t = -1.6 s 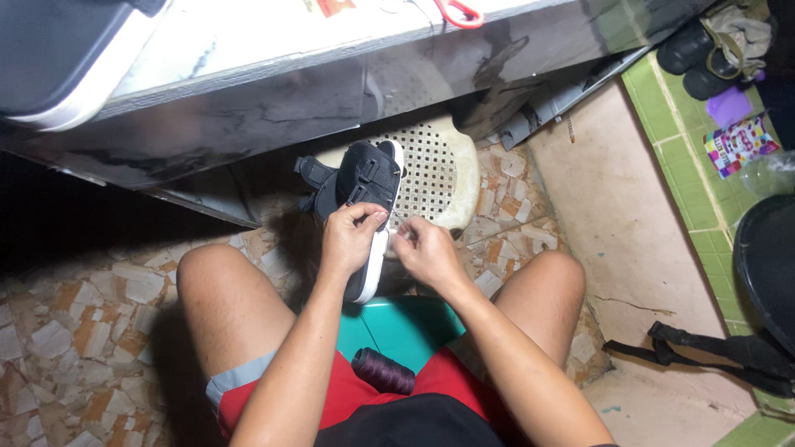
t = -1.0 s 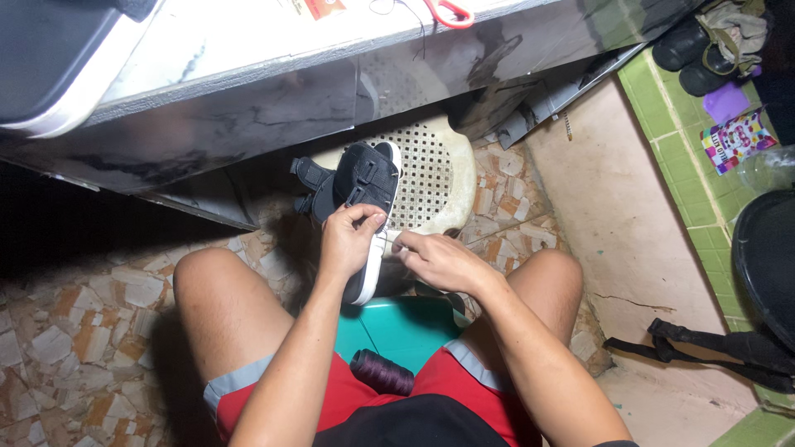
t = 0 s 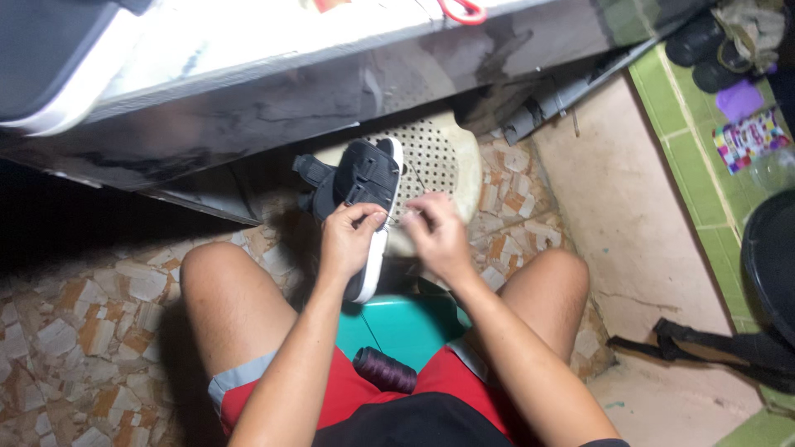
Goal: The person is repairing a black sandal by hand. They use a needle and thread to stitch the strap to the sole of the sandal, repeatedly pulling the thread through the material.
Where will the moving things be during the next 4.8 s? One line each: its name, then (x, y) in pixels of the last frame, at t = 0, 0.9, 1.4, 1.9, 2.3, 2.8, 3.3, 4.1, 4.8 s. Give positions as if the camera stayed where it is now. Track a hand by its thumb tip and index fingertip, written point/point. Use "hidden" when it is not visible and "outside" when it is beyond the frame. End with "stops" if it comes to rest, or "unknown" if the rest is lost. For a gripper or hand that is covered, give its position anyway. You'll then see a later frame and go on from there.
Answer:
dark thread strand: hidden hidden hidden hidden (390, 222) (388, 229) (386, 236) (390, 240) (393, 244)
left hand: (382, 216)/(381, 210) (384, 237)/(376, 203) (384, 241)/(376, 205) (384, 242)/(386, 212) (388, 243)/(381, 210) (386, 244)/(383, 213) (390, 243)/(385, 212) (390, 242)/(383, 211) (390, 251)/(393, 213)
right hand: (408, 218)/(410, 208) (390, 209)/(389, 214) (394, 219)/(391, 207) (392, 221)/(396, 228) (391, 220)/(392, 228) (393, 215)/(402, 229) (390, 234)/(405, 240) (402, 222)/(406, 237) (394, 255)/(392, 250)

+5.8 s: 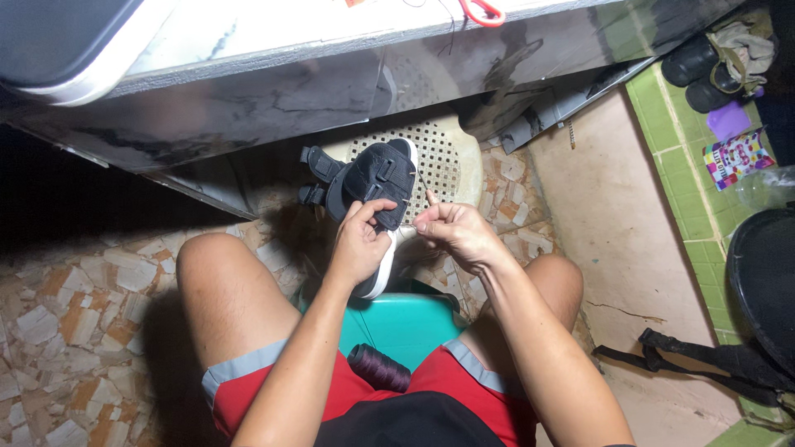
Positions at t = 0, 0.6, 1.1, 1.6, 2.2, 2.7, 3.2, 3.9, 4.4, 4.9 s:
black sandal with white sole: (378, 201) (379, 202) (378, 206) (383, 203) (369, 203) (379, 211) (390, 213) stops
dark thread strand: (407, 227) (436, 201) hidden hidden (399, 213) (406, 208) (413, 204) (414, 214) stops
left hand: (385, 237)/(393, 208) (389, 240)/(400, 213) (370, 231)/(375, 203) (388, 230)/(379, 215) (360, 217)/(354, 226) (357, 221)/(350, 232) (371, 228)/(373, 218) (372, 211)/(373, 232) (383, 223)/(378, 231) (377, 228)/(366, 245)
right hand: (421, 227)/(418, 224) (483, 201)/(472, 207) (390, 230)/(413, 182) (425, 211)/(425, 207) (408, 228)/(403, 206) (408, 234)/(408, 240) (415, 211)/(414, 228) (422, 210)/(423, 226) (419, 211)/(419, 227) (415, 216)/(419, 228)

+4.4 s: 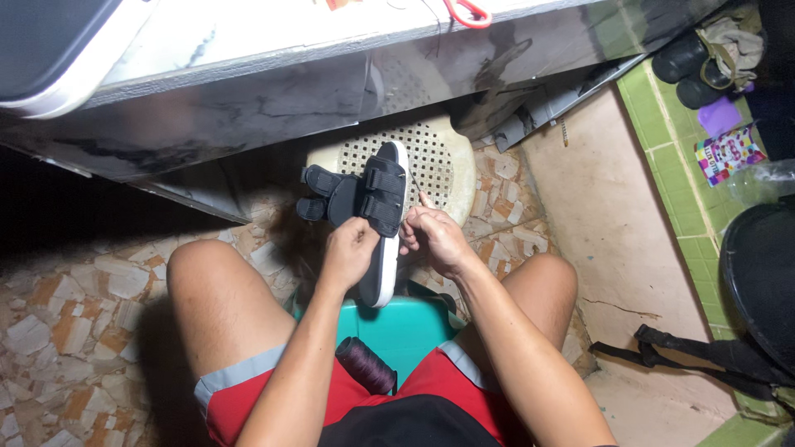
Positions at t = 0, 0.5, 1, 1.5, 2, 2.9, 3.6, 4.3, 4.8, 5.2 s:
dark thread strand: (405, 220) (403, 222) (381, 252) (356, 287) (328, 326) (339, 325) (408, 215) stops
left hand: (375, 227)/(370, 235) (369, 232)/(359, 250) (369, 231)/(368, 246) (367, 230)/(368, 246) (323, 247)/(313, 238) (310, 259)/(313, 236) (378, 227)/(374, 230) (372, 222)/(364, 240) (371, 224)/(377, 216) (376, 231)/(373, 237)
right hand: (411, 214)/(411, 231) (407, 220)/(411, 232) (403, 217)/(401, 226) (400, 220)/(397, 227) (411, 208)/(419, 229) (416, 208)/(423, 230) (410, 208)/(418, 231) (426, 213)/(415, 190) (422, 211)/(423, 231) (417, 214)/(419, 232)

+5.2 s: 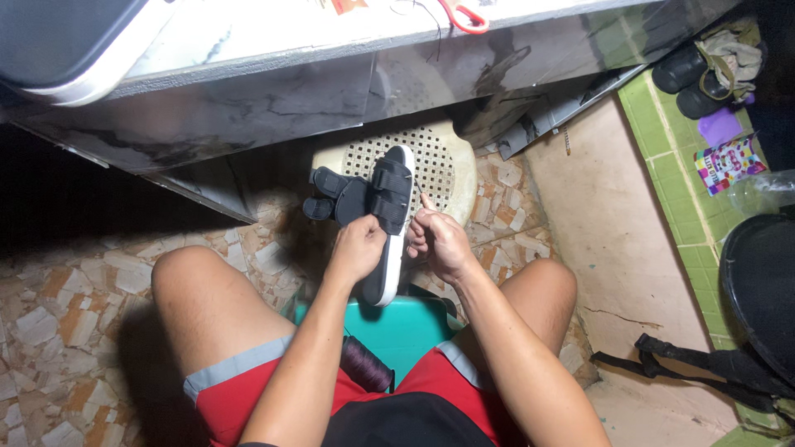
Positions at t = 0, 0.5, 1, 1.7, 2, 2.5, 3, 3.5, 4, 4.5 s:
dark thread strand: (410, 217) hidden hidden hidden hidden hidden (343, 321) stops
left hand: (379, 230)/(377, 235) (382, 231)/(383, 242) (381, 229)/(377, 243) (382, 231)/(380, 243) (381, 231)/(378, 244) (383, 220)/(380, 213) (375, 213)/(384, 213) (381, 214)/(386, 210) (379, 210)/(371, 222) (323, 228)/(318, 236)
right hand: (419, 213)/(421, 231) (409, 216)/(413, 226) (411, 218)/(410, 237) (412, 217)/(409, 237) (410, 223)/(412, 242) (426, 215)/(417, 221) (416, 226)/(423, 212) (416, 222)/(423, 188) (414, 230)/(432, 195) (422, 227)/(432, 189)

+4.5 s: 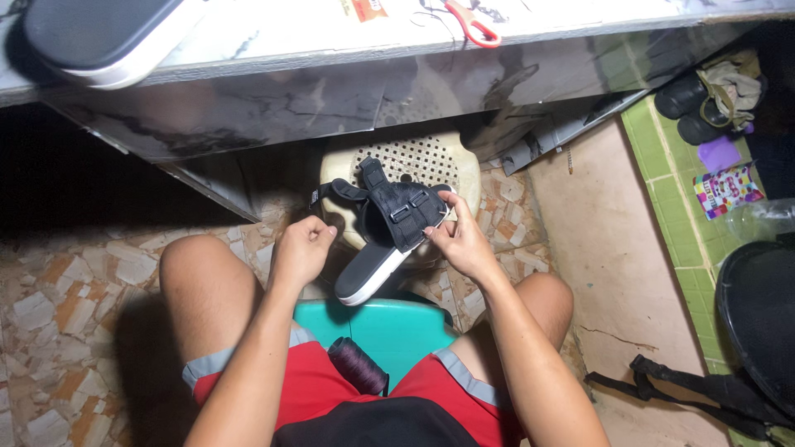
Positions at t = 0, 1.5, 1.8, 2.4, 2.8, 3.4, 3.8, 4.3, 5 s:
black sandal with white sole: (393, 231) (404, 222) (399, 216) (400, 214) (401, 213) (401, 211) (397, 212) (396, 212) (385, 197)
left hand: (332, 228)/(327, 236) (371, 265)/(378, 233) (384, 255)/(381, 237) (396, 239)/(381, 237) (401, 238)/(381, 235) (384, 253)/(377, 237) (383, 250)/(376, 238) (375, 250)/(375, 242) (372, 240)/(373, 220)
right hand: (428, 232)/(440, 196) (424, 238)/(436, 211) (419, 232)/(431, 211) (414, 236)/(426, 206) (417, 232)/(427, 212) (419, 222)/(425, 204) (426, 232)/(429, 221) (442, 228)/(449, 233) (455, 212)/(461, 200)

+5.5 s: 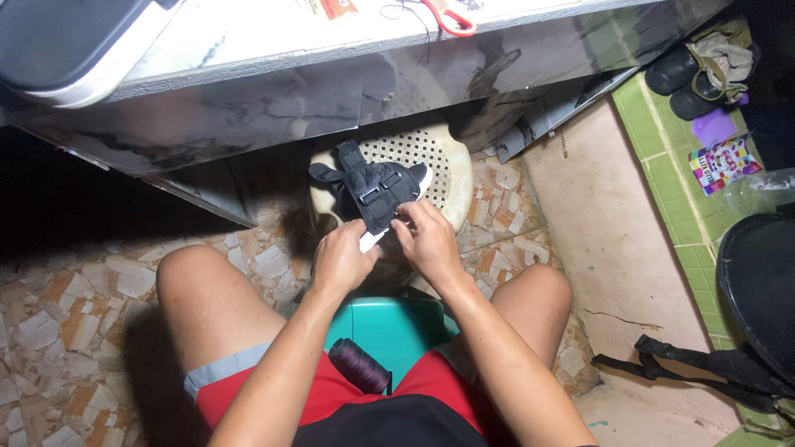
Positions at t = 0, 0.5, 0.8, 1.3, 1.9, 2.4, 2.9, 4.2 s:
wooden-handled stitching awl: (422, 219) (422, 219) (429, 211) (454, 208) (387, 221) (381, 219) (382, 217) (357, 225)
left hand: (377, 247)/(371, 231) (378, 246)/(372, 234) (377, 244)/(370, 233) (373, 242)/(373, 219) (377, 241)/(379, 227) (381, 244)/(377, 225) (377, 246)/(376, 199) (372, 249)/(370, 235)
right hand: (393, 222)/(400, 210) (403, 228)/(412, 218) (430, 225)/(442, 209) (463, 203)/(469, 207) (430, 273)/(410, 235) (423, 268)/(407, 233) (417, 266)/(406, 231) (425, 259)/(405, 226)

